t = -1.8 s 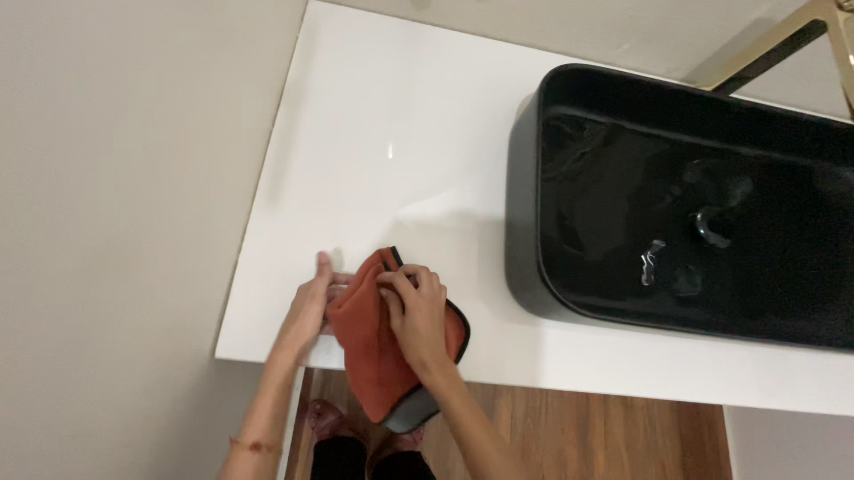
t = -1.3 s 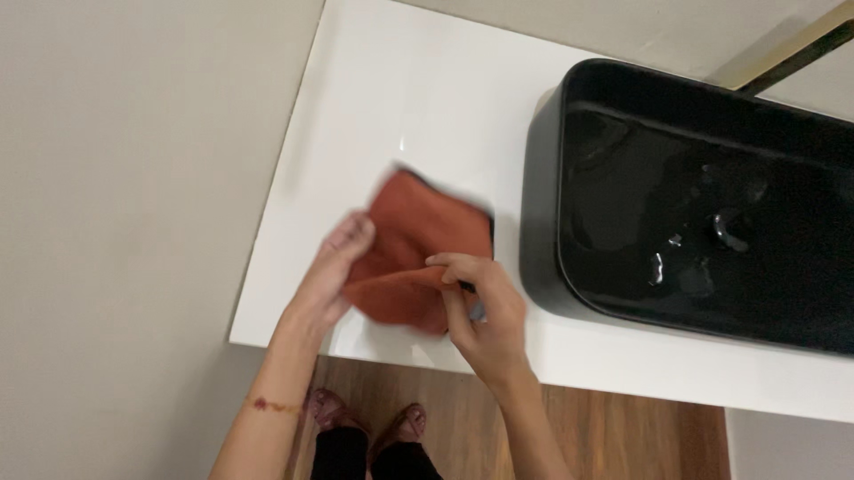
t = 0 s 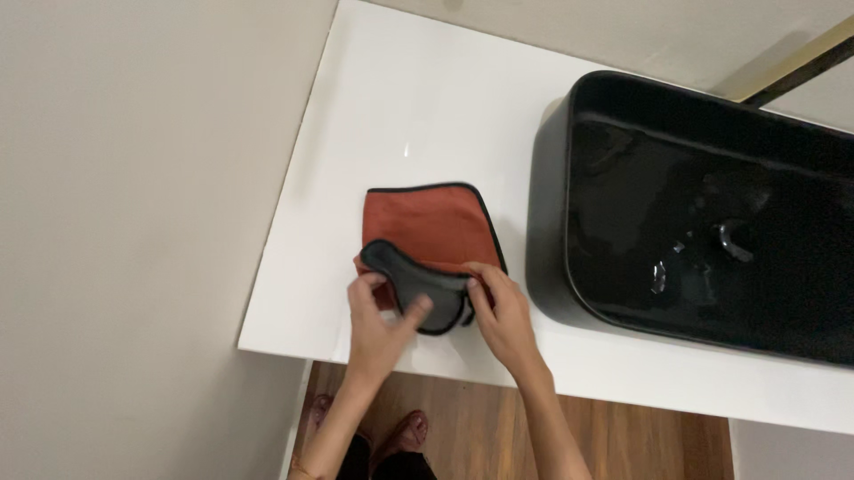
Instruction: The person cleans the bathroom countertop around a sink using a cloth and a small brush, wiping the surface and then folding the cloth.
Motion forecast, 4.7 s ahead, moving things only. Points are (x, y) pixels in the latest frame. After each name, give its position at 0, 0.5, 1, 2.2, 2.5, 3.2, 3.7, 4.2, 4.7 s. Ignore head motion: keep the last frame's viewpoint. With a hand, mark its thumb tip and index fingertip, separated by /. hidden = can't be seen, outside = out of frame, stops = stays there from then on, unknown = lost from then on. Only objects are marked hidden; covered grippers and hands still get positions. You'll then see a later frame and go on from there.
orange and gray cloth with black trim: (427, 251) (424, 215) (413, 301) (421, 290) (425, 243) (407, 248) (415, 239) (421, 233) (426, 221)
left hand: (406, 285)/(386, 278) (316, 178)/(319, 166) (349, 184)/(356, 184) (363, 247)/(369, 230) (321, 229)/(318, 232) (332, 279)/(317, 303) (430, 285)/(401, 242) (443, 292)/(437, 260) (377, 298)/(391, 287)
right hand: (474, 281)/(468, 268) (526, 193)/(527, 180) (553, 173)/(543, 187) (505, 237)/(502, 211) (533, 190)/(531, 180) (486, 179)/(494, 168) (453, 190)/(469, 170) (459, 196)/(477, 183) (481, 323)/(445, 298)

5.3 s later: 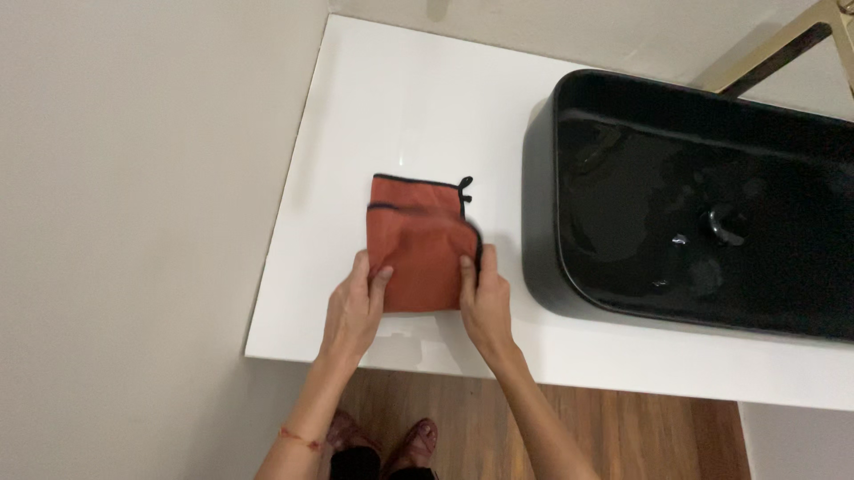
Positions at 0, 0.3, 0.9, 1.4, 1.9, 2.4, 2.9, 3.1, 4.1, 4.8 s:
orange and gray cloth with black trim: (422, 247) (416, 254) (359, 221) (468, 220) (372, 217) (453, 200) (463, 187) (467, 136) (390, 84) (358, 92)
left hand: (386, 271)/(373, 266) (385, 244)/(363, 232) (320, 237)/(309, 224) (332, 246)/(306, 218) (325, 244)/(313, 223) (330, 162)/(319, 137) (328, 161)/(300, 132) (327, 163)/(300, 136) (327, 160)/(306, 135) (330, 144)/(306, 115)
right hand: (466, 257)/(471, 257) (450, 255)/(475, 232) (315, 233)/(327, 183) (437, 204)/(467, 172) (328, 218)/(347, 171) (420, 189)/(449, 155) (426, 169)/(469, 144) (430, 113)/(471, 91) (358, 75)/(374, 40) (323, 101)/(317, 63)

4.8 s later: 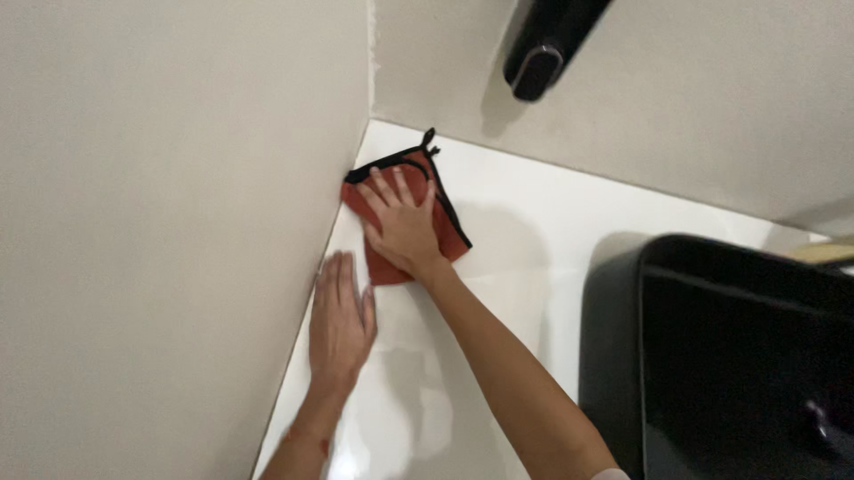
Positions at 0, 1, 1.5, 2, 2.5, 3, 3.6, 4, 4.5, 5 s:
orange and gray cloth with black trim: (404, 216) outside outside (450, 465) (537, 441) outside (446, 463) (510, 357) (473, 445) (436, 344)
left hand: (370, 288)/(347, 254) outside (384, 463)/(364, 414) (396, 459)/(382, 417) (381, 412)/(379, 385) (375, 413)/(381, 378) (376, 420)/(371, 382) (368, 430)/(362, 392) (364, 426)/(359, 389) (359, 425)/(354, 388)
right hand: (366, 224)/(363, 185) outside/(311, 475) outside/(465, 475) (404, 472)/(420, 415) (484, 433)/(511, 381) outside/(448, 445) (400, 458)/(417, 404) (471, 340)/(500, 302) (428, 447)/(439, 389) (394, 336)/(416, 292)

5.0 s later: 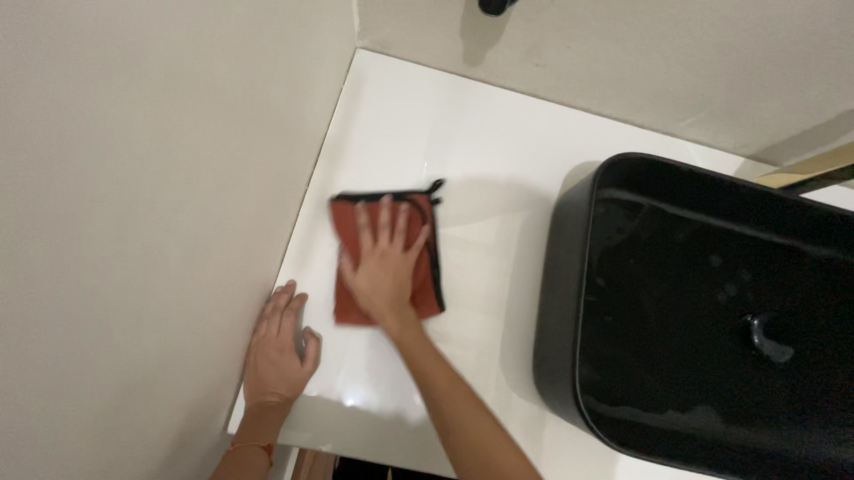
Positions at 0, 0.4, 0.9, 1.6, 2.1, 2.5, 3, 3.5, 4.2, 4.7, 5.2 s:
orange and gray cloth with black trim: (387, 257) (475, 319) (403, 334) (355, 219) (458, 234) (402, 212) (488, 224) (377, 125) (497, 143) (367, 146) (551, 159)
left hand: (305, 331)/(301, 296) (303, 329)/(301, 295) (300, 330)/(297, 297) (298, 331)/(293, 300) (294, 327)/(287, 306) (340, 209)/(343, 191) (345, 179)/(332, 144) (350, 184)/(328, 147) (335, 178)/(328, 152) (341, 169)/(321, 138) (405, 222)/(427, 228)
right hand: (344, 248)/(367, 204) (433, 300)/(468, 260) (357, 334)/(371, 282) (308, 217)/(324, 172) (420, 213)/(454, 180) (356, 205)/(376, 156) (456, 193)/(498, 169) (340, 111)/(351, 74) (467, 122)/(496, 90) (319, 144)/(333, 96) (516, 131)/(556, 115)

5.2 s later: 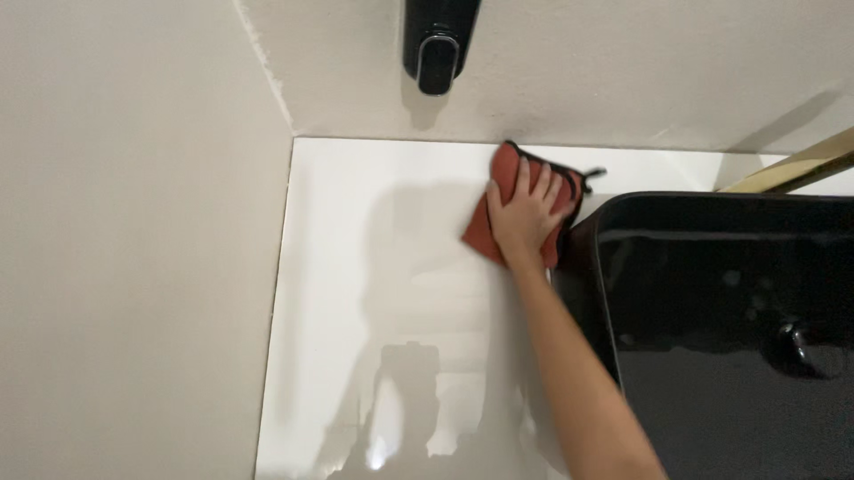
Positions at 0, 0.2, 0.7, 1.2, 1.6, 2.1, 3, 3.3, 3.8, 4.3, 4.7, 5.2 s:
orange and gray cloth with black trim: (526, 207) (484, 286) (463, 251) (445, 366) (400, 211) (485, 236) (377, 294) (391, 87) outside outside outside outside
left hand: (391, 342)/(416, 337) (437, 364)/(461, 362) (442, 372)/(457, 362) (316, 282)/(295, 253) (319, 287)/(296, 249) (313, 285)/(297, 257) (323, 277)/(262, 246) (323, 278)/(266, 253) (327, 299)/(285, 273) (341, 304)/(303, 283) (324, 291)/(283, 273) (328, 286)/(289, 268)
right hand: (484, 188)/(519, 162) (444, 261)/(483, 228) (413, 236)/(444, 191) (399, 352)/(414, 301) (351, 202)/(379, 157) (453, 204)/(486, 182) (345, 283)/(323, 257) (375, 67)/(344, 15) outside outside outside outside

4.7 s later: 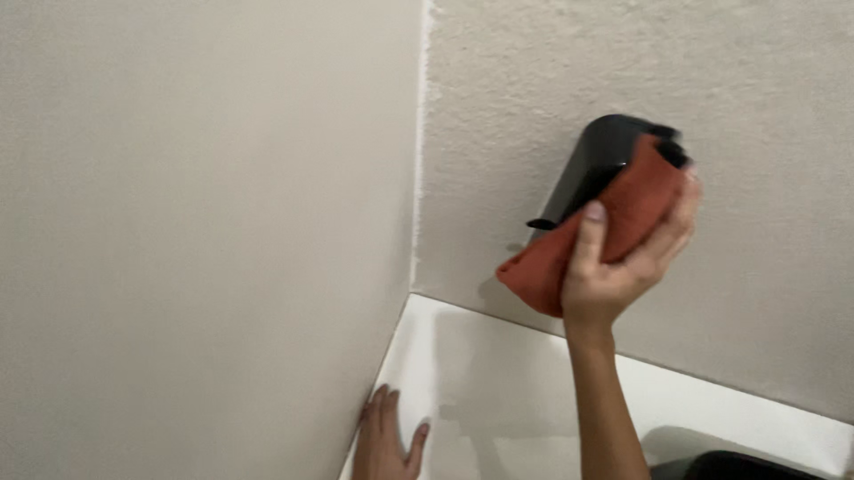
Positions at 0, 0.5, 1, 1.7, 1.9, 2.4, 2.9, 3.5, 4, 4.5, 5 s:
orange and gray cloth with black trim: (607, 224) (624, 239) (580, 251) (449, 383) (454, 343) (594, 405) (449, 335) (499, 364) outside (599, 448) (479, 399)
left hand: (420, 425)/(390, 391) (426, 421)/(396, 388) (425, 423)/(395, 392) (396, 412)/(390, 371) (395, 412)/(389, 373) (417, 411)/(395, 377) (423, 411)/(388, 373) (431, 424)/(394, 378) (426, 424)/(398, 382) (410, 418)/(388, 381) (407, 413)/(393, 386)
right hand: (596, 209)/(678, 186) (623, 216)/(700, 185) (518, 236)/(547, 193) (401, 377)/(407, 339) (409, 336)/(420, 302) (558, 360)/(599, 347) (412, 317)/(423, 289) (457, 342)/(485, 310) outside (561, 401)/(599, 383) (437, 374)/(465, 339)

